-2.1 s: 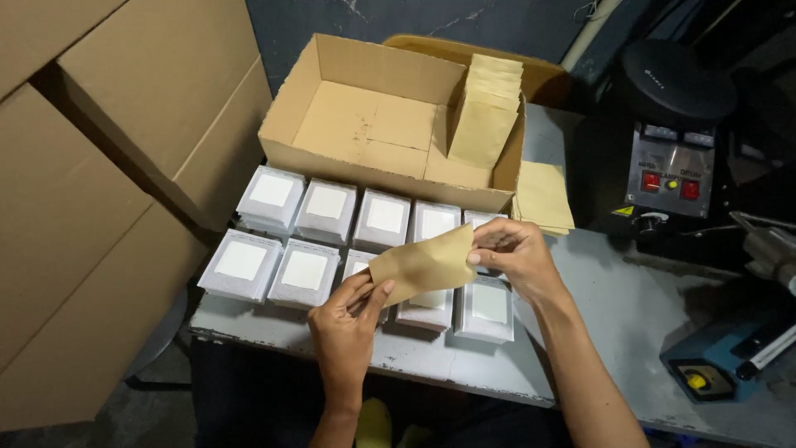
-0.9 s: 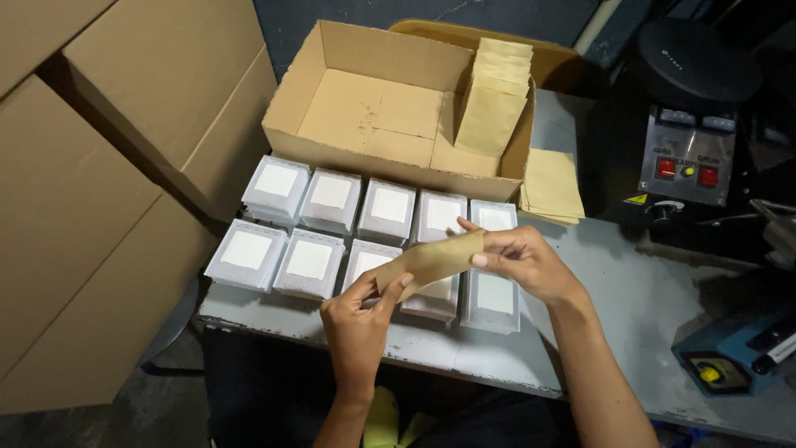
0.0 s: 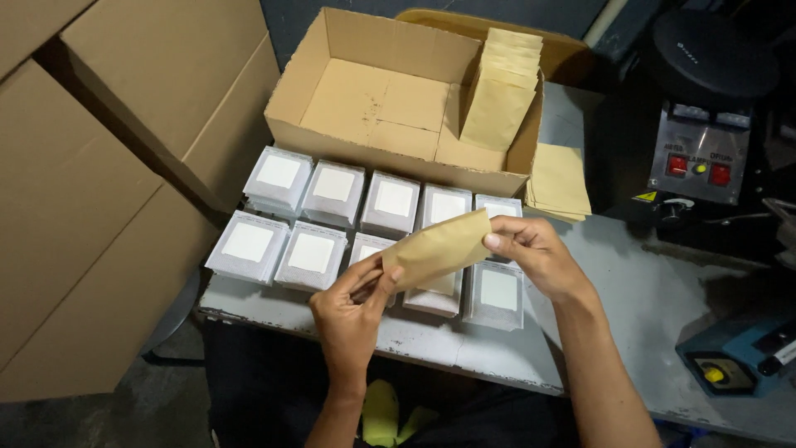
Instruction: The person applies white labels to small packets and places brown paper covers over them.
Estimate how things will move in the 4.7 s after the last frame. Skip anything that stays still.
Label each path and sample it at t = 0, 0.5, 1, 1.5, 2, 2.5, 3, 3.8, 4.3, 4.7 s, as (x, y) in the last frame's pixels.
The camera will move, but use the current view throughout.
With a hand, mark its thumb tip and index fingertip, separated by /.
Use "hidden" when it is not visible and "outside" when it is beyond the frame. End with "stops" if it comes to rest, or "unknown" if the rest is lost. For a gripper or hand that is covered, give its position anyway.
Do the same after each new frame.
brown paper envelope: (437, 250) (446, 247) (442, 266) (453, 251) (446, 251) (388, 272) (345, 270) (343, 269) (349, 276) (360, 284)
white labelled packet: (499, 294) (499, 294) (499, 294) (499, 294) (499, 294) (499, 294) (499, 294) (504, 296) (476, 326) (453, 320)
left hand: (398, 272)/(384, 252) (411, 279)/(396, 250) (390, 265)/(392, 259) (411, 293)/(394, 267) (390, 280)/(387, 266) (347, 303)/(311, 236) (346, 305)/(318, 229) (342, 296)/(315, 230) (335, 296)/(328, 242) (346, 305)/(339, 241)
right hand: (486, 238)/(469, 241) (493, 233)/(460, 225) (488, 246)/(457, 244) (506, 239)/(473, 230) (492, 261)/(464, 242) (400, 365)/(399, 292) (423, 345)/(428, 315) (486, 311)/(524, 302) (462, 335)/(480, 331) (449, 330)/(445, 327)

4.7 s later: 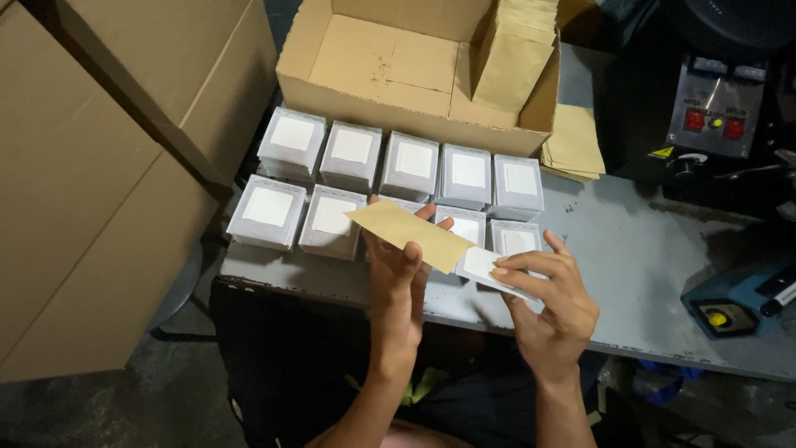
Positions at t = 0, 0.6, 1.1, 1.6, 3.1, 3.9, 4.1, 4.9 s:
brown paper envelope: (412, 235) (421, 240) (422, 241) (440, 248) (535, 59) (527, 68) stops
white labelled packet: (495, 271) (485, 274) (469, 270) hidden hidden hidden hidden hidden
left hand: (412, 251)/(379, 196) (420, 254)/(389, 206) (413, 246)/(395, 208) (409, 247)/(425, 215) (522, 28)/(521, 24) (501, 45)/(509, 27) (500, 50)/(510, 33) (548, 37)/(548, 17)
right hand: (500, 278)/(500, 273) (505, 276)/(492, 271) (475, 275)/(482, 258) (467, 274)/(506, 229) (575, 45)/(582, 34) (565, 50)/(569, 34) (564, 50)/(570, 35) (573, 130)/(597, 107)

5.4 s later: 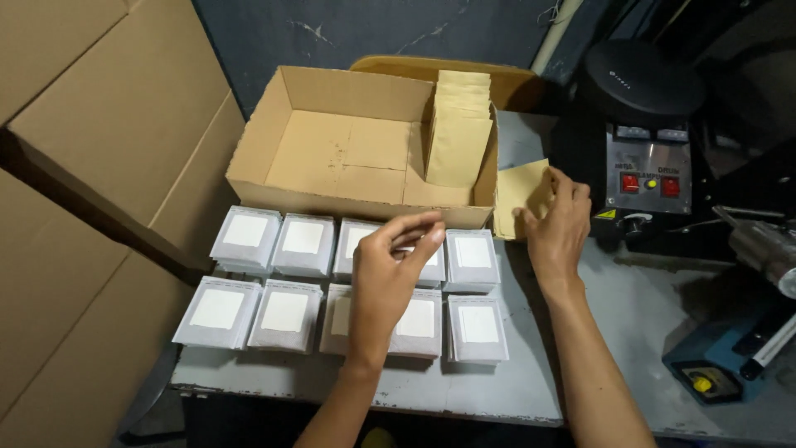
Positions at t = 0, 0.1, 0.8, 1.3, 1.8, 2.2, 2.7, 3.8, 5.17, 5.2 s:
brown paper envelope: (522, 195) (524, 199) (464, 233) (434, 257) (403, 281) (403, 284) (401, 285) (412, 266) (396, 268) (385, 277)
left hand: (448, 233)/(440, 213) (446, 245)/(437, 223) (430, 267)/(438, 254) (389, 317)/(406, 262) (374, 306)/(374, 310) (375, 310)/(374, 312) (375, 312)/(372, 316) (373, 295)/(363, 283) (375, 315)/(324, 256) (377, 320)/(323, 255)
right hand: (520, 213)/(554, 171) (544, 199)/(568, 160) (468, 238)/(482, 227) (465, 247)/(457, 198) (441, 264)/(446, 259) (443, 270)/(465, 249) (443, 270)/(452, 257) (458, 257)/(445, 257) (427, 318)/(415, 285) (418, 330)/(403, 294)

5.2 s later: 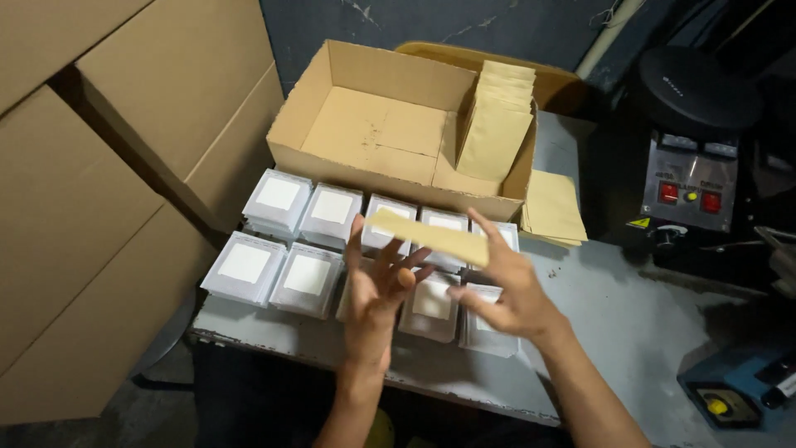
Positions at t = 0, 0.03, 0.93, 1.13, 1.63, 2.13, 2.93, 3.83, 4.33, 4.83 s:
brown paper envelope: (430, 238) (418, 245) (324, 266) (309, 272) (331, 277) (336, 292) (345, 309) (363, 324) (365, 327) (387, 327)
white labelled packet: (491, 327) (491, 327) (491, 327) (491, 327) (489, 316) (496, 322) (471, 330) (456, 349) (443, 341) (433, 333)
left hand: (410, 273)/(361, 218) (412, 277)/(360, 216) (341, 273)/(294, 234) (329, 279)/(287, 238) (345, 282)/(302, 240) (353, 292)/(311, 245) (367, 310)/(339, 253) (381, 320)/(360, 262) (382, 320)/(364, 264) (359, 301)/(405, 280)
right hand: (454, 291)/(447, 257) (445, 300)/(435, 263) (493, 239)/(480, 243) (507, 241)/(510, 237) (477, 336)/(521, 311) (492, 342)/(509, 325) (476, 338)/(480, 332) (458, 348)/(452, 345) (455, 367)/(420, 332) (431, 365)/(484, 331)

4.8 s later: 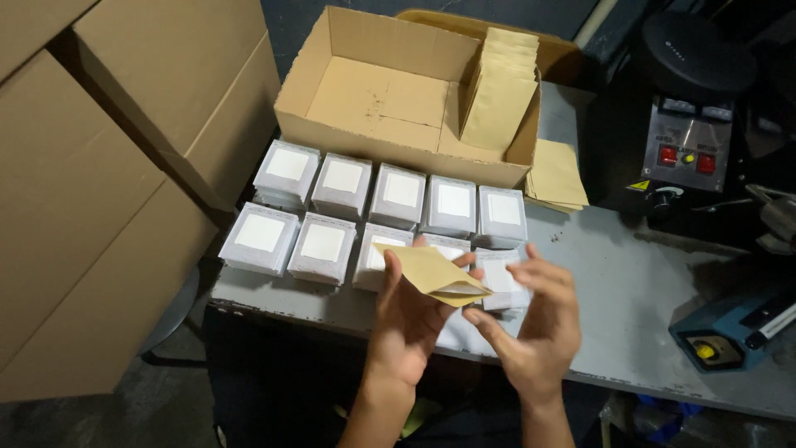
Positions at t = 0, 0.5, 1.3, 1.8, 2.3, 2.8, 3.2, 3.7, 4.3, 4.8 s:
brown paper envelope: (433, 273) (496, 264) (539, 132) (514, 101) (506, 106) stops
brown paper envelope: (558, 173) (558, 173) (558, 173) (558, 173) (558, 173) (558, 173) (558, 173) (566, 152) (583, 152) (545, 173)
left hand: (388, 259)/(428, 240) (451, 264)/(449, 231) (511, 116)/(504, 124) (487, 88)/(491, 84) (478, 103)/(479, 92) (485, 101)/(484, 89) (497, 126)/(494, 109) (497, 166)/(489, 142) (492, 198)/(485, 181) (512, 229)/(485, 188)
right hand: (465, 311)/(518, 276) (519, 250)/(519, 250) (577, 118)/(591, 110) (544, 91)/(551, 83) (535, 98)/(544, 82) (565, 98)/(577, 80) (552, 171)/(581, 143) (555, 171)/(600, 131) (589, 161)/(595, 148) (559, 145)/(556, 144)

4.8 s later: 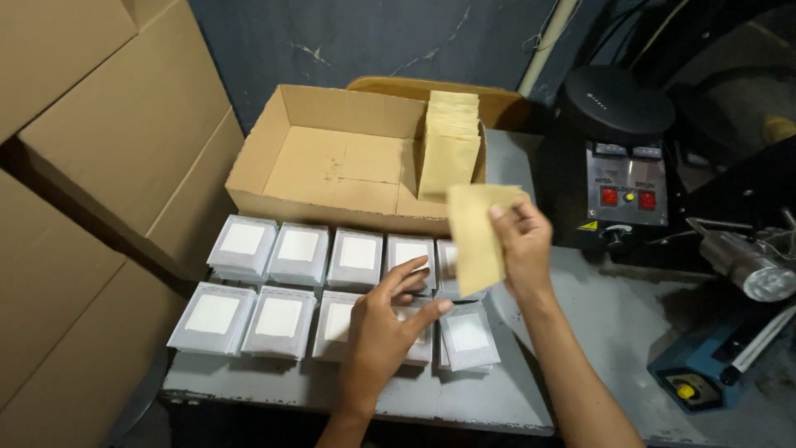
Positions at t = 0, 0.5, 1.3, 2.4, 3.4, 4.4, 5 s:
brown paper envelope: (483, 236) (439, 286) (382, 279) (381, 293) stops
left hand: (448, 303)/(424, 258) (397, 291)/(392, 264) (359, 298)/(353, 294) (378, 303)/(363, 294) (371, 299)/(358, 294) (375, 295)/(364, 299) (375, 295)/(361, 293)
right hand: (492, 209)/(491, 207) (465, 261)/(473, 270) (428, 261)/(432, 244) (423, 271)/(441, 254) (423, 270)/(434, 260) (423, 273)/(436, 256) (422, 272)/(443, 259)

